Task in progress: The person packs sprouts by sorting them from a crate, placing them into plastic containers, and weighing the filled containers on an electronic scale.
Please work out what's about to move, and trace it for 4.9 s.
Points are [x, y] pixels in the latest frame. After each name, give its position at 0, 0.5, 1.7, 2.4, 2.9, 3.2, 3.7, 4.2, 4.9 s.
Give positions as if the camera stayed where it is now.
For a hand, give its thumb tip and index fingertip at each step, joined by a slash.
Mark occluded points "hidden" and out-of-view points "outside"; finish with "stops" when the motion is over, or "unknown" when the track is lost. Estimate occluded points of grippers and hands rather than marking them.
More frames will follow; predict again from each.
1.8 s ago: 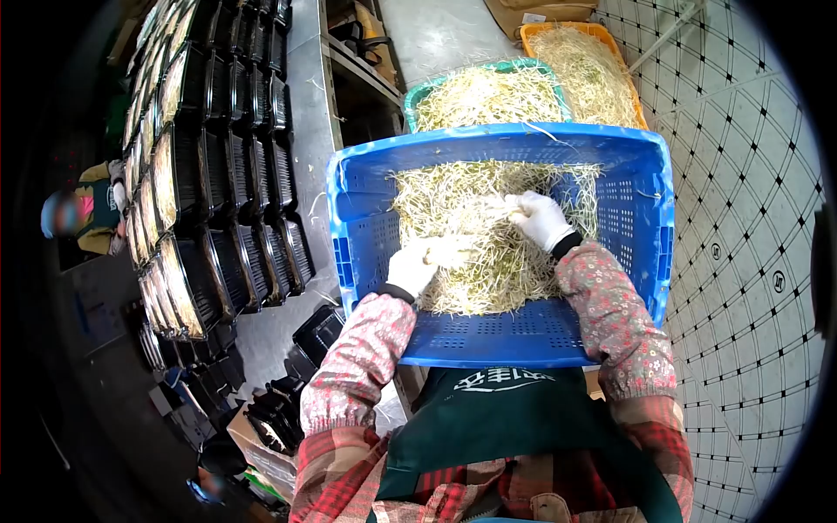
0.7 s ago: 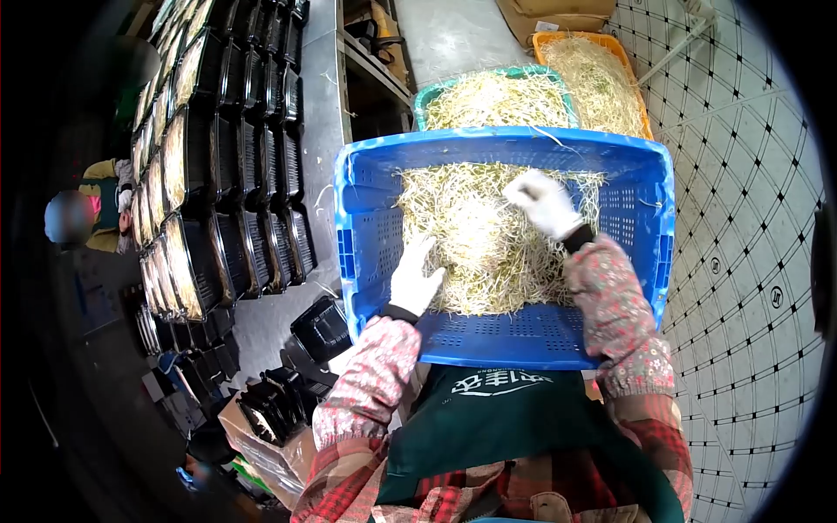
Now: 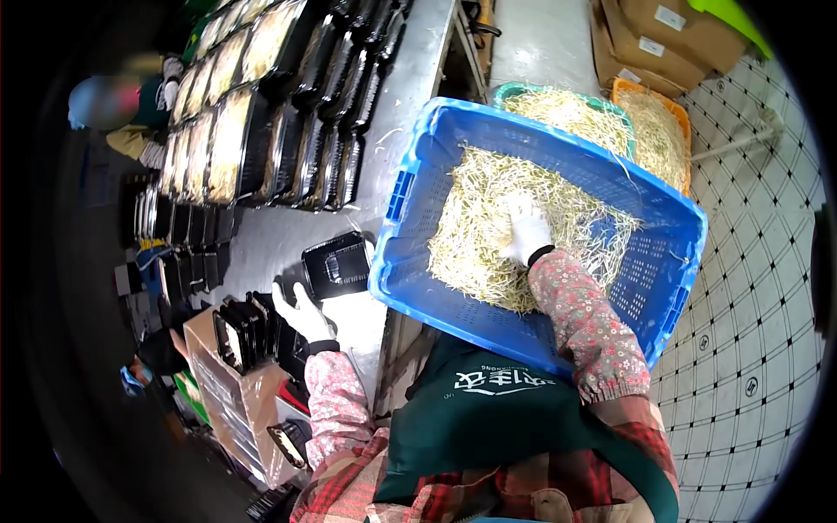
black plastic tray: [292, 345] [290, 353] [277, 377] [288, 360] [295, 352] stops
small handful of bean sprouts: [513, 212] [517, 215] [285, 368] [295, 354] stops
left hand: [296, 285]/[276, 282] [315, 335]/[309, 330] [326, 397]/[321, 386] [304, 403]/[297, 392] [339, 388]/[333, 383] [344, 383]/[342, 379] [335, 398]/[341, 398] [277, 389]/[269, 386] [353, 321]/[341, 303]
right hand: [502, 249]/[512, 197] [513, 230]/[514, 204] [284, 374]/[260, 374] [301, 368]/[291, 360] [358, 368]/[327, 366] [370, 346]/[364, 348] [263, 378]/[260, 376] [287, 367]/[272, 362] [393, 390]/[390, 380]

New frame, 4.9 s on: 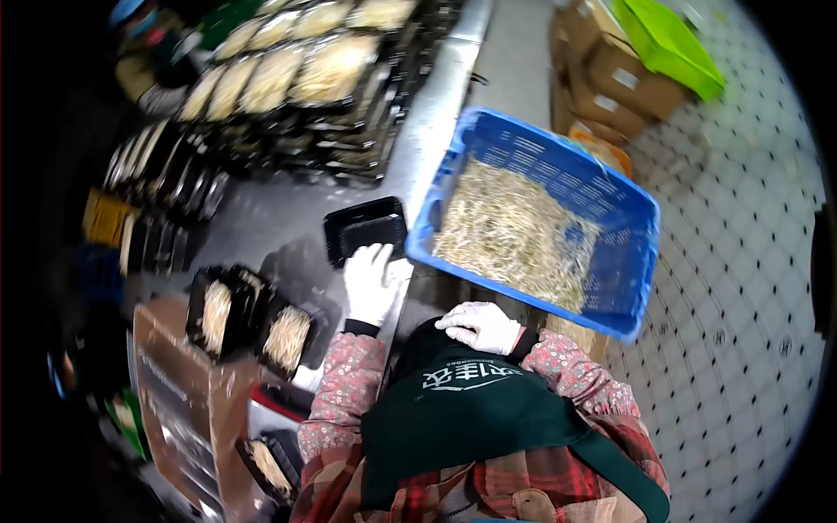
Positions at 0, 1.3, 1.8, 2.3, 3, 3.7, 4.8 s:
empty black plastic tray: [366, 231] [327, 223] stops
large clump of bean sprouts: [510, 235] [512, 231] [510, 231] [517, 219] [515, 223] [492, 236] [552, 207]
left hand: [394, 274]/[390, 249] [447, 247]/[424, 241] [527, 254]/[499, 261] [484, 207]/[456, 197] [485, 234]/[470, 232] [441, 244]/[430, 265] [509, 197]/[520, 201]
right hand: [451, 334]/[443, 327] [532, 219]/[527, 207] [534, 252]/[529, 254] [526, 197]/[525, 181] [540, 197]/[538, 188] [500, 197]/[517, 197] [565, 237]/[585, 203]

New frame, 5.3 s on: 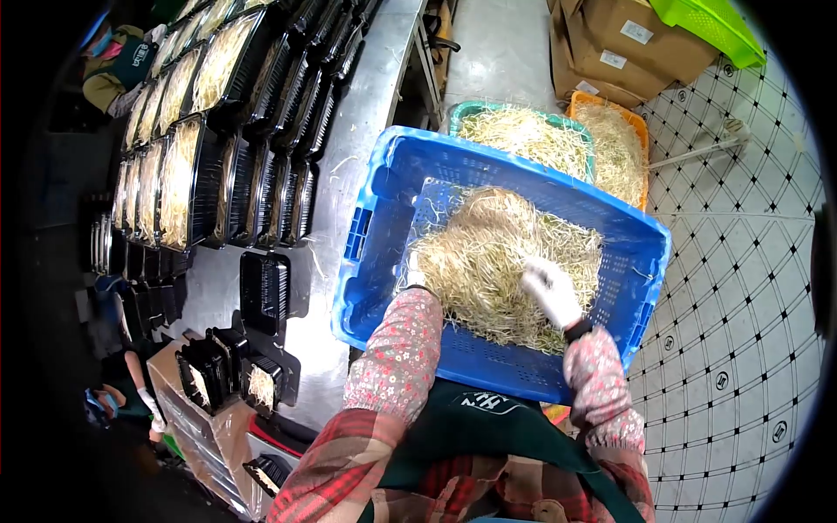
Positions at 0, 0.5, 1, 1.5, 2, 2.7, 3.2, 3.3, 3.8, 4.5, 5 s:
large clump of bean sprouts: [484, 261] [479, 266] [518, 274] [501, 270] [502, 267] [494, 274] [468, 268] [471, 267] [481, 267] stops
bundle of long bean sprouts: hidden hidden hidden hidden hidden hidden hidden hidden hidden [505, 247] [598, 199]
left hand: [429, 243]/[441, 239] [443, 235]/[460, 233] [469, 225]/[487, 242] [422, 238]/[422, 240] [450, 242]/[441, 249] [440, 247]/[430, 250] [444, 261]/[426, 251] [475, 272]/[458, 243] [506, 295]/[515, 271] [509, 302]/[509, 283] [514, 297]/[519, 273]
right hand: [525, 279]/[527, 263] [498, 247]/[513, 232] [556, 283]/[578, 260] [525, 310]/[548, 281] [516, 272]/[543, 256] [555, 247]/[579, 237] [481, 280]/[520, 255] [481, 282]/[515, 257] [517, 235]/[529, 218] [497, 237]/[506, 246] [625, 183]/[621, 184]

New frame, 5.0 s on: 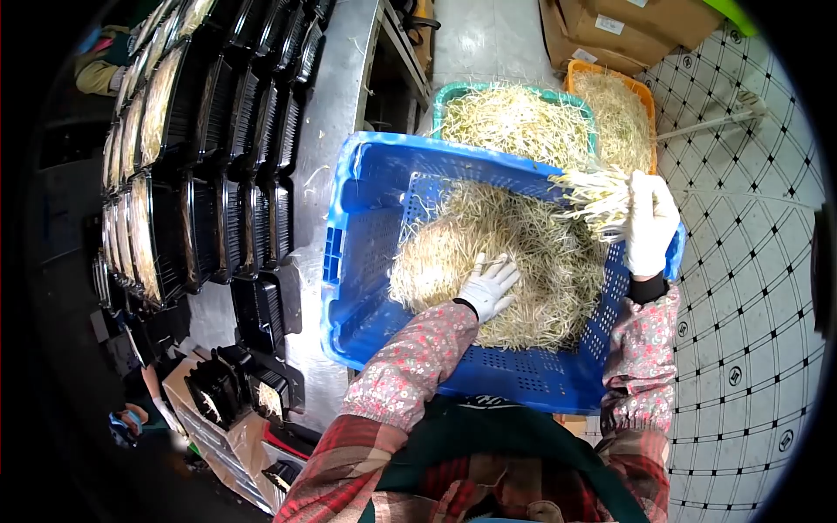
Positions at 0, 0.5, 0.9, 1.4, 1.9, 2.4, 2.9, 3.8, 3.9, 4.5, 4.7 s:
bundle of long bean sprouts: [599, 201] [676, 208] [722, 306] [684, 393] [666, 385] [664, 395] [678, 402] [641, 367] [630, 362] hidden hidden
left hand: [512, 299]/[518, 272] [491, 303]/[499, 279] [476, 303]/[485, 281] [626, 408]/[681, 330] [651, 411]/[668, 386] [640, 416]/[664, 382] [651, 426]/[662, 408] [632, 388]/[642, 370] [616, 398]/[630, 364] [426, 258]/[387, 248] [472, 269]/[420, 262]
right hand: [631, 182]/[626, 182] [712, 191]/[703, 197] [751, 311]/[738, 311] [707, 383]/[699, 379] [709, 408]/[713, 380] [674, 402]/[674, 393] [715, 392]/[713, 389] [630, 372]/[643, 348] [618, 357]/[626, 336] [519, 258]/[549, 231] [478, 224]/[495, 201]

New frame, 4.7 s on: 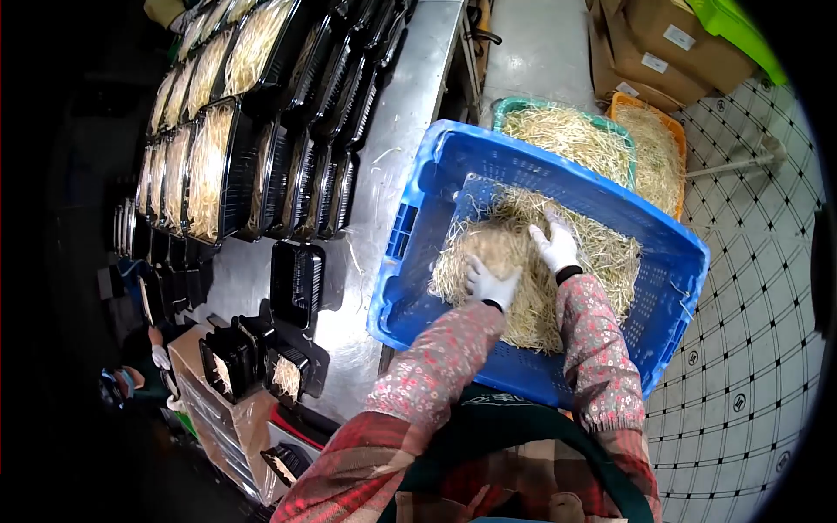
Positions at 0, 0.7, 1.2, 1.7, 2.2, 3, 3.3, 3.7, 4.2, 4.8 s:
large clump of bean sprouts: [507, 271] [497, 268] [497, 268] [497, 268] [539, 278] [523, 272] [540, 288] [543, 276] stops
wisp of sprout scraps: hidden hidden [475, 211] [479, 228] [757, 346] hidden hidden hidden hidden hidden
left hand: [519, 269]/[469, 257] [520, 275]/[484, 260] [517, 274]/[485, 255] [518, 272]/[486, 252] [487, 271]/[457, 238] [514, 266]/[496, 257] [520, 284]/[526, 275] [498, 262]/[488, 255] [532, 289]/[523, 284] [519, 325]/[519, 324]
right hand: [531, 228]/[547, 209] [481, 243]/[483, 238] [472, 218]/[485, 220] [483, 236]/[488, 236] [735, 363]/[738, 361] [524, 264]/[552, 260] [568, 275]/[568, 252] [591, 251]/[611, 238] [565, 286]/[578, 232] [545, 292]/[551, 240]

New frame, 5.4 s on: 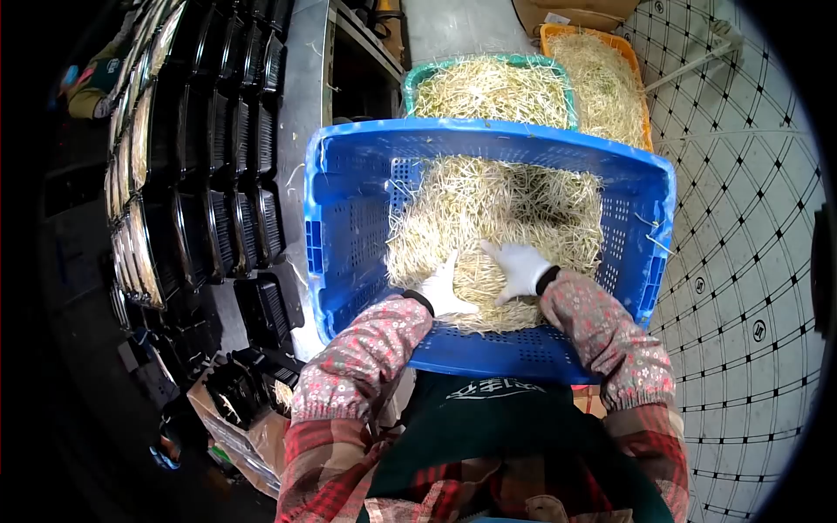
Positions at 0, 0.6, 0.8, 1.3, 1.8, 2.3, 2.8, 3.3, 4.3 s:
large clump of bean sprouts: [473, 248] [483, 242] [485, 242] [485, 242] [485, 240] [480, 238] [491, 238] [491, 239] [444, 254]
left hand: [476, 304]/[456, 249] [451, 249]/[424, 193] [464, 250]/[456, 216] [463, 215]/[436, 180] [479, 261]/[458, 210] [456, 278]/[455, 246] [473, 235]/[459, 177] [451, 241]/[448, 221] [425, 277]/[424, 257]
right hand: [498, 297]/[487, 238] [520, 233]/[518, 171] [497, 222]/[503, 192] [480, 210]/[483, 165] [514, 256]/[503, 202] [521, 201]/[526, 177] [516, 232]/[497, 175] [545, 182]/[551, 176] [475, 260]/[465, 213]

